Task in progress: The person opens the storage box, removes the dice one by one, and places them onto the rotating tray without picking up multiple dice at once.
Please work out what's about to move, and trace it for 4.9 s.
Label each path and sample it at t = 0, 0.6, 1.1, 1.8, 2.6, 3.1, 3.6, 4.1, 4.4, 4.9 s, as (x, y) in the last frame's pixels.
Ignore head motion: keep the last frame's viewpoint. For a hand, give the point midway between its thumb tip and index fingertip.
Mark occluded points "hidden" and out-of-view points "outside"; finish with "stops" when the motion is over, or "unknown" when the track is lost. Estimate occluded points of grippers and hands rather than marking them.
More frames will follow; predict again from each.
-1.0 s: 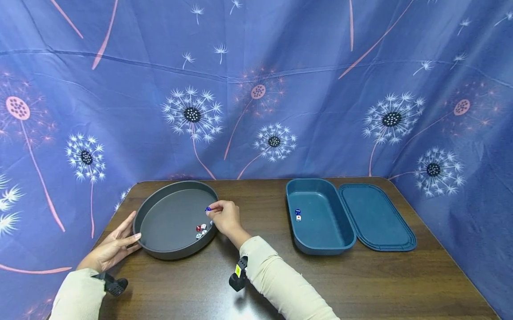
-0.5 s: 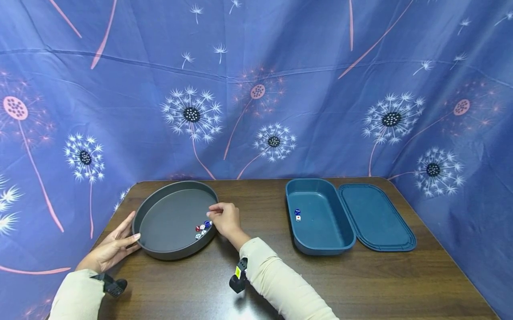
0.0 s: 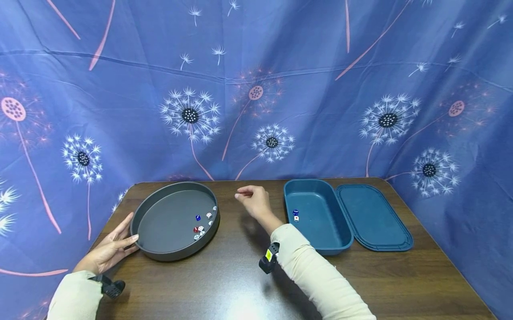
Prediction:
white die: (296, 218) (296, 218) (296, 218) (296, 217) (295, 218) (301, 210) (277, 201) (234, 203) (218, 204) (207, 214)
right hand: (241, 195) (290, 198) (304, 218) (302, 222) (303, 223) (308, 216) (282, 205) (239, 206) (222, 208) (210, 218)

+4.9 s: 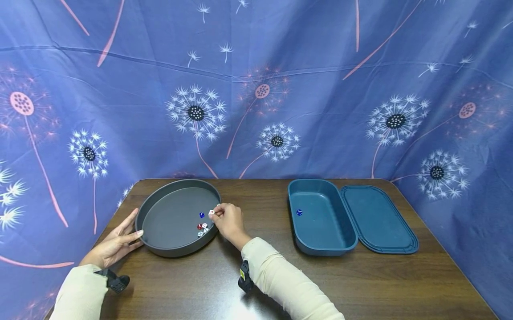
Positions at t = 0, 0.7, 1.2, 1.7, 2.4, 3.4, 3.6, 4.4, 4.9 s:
blue die: (299, 212) (299, 212) (299, 212) (299, 212) (300, 212) (300, 212) (300, 212) (294, 194) (252, 199)
right hand: (215, 216) (231, 203) (286, 190) (308, 200) (306, 213) (305, 216) (306, 216) (298, 199) (255, 203)

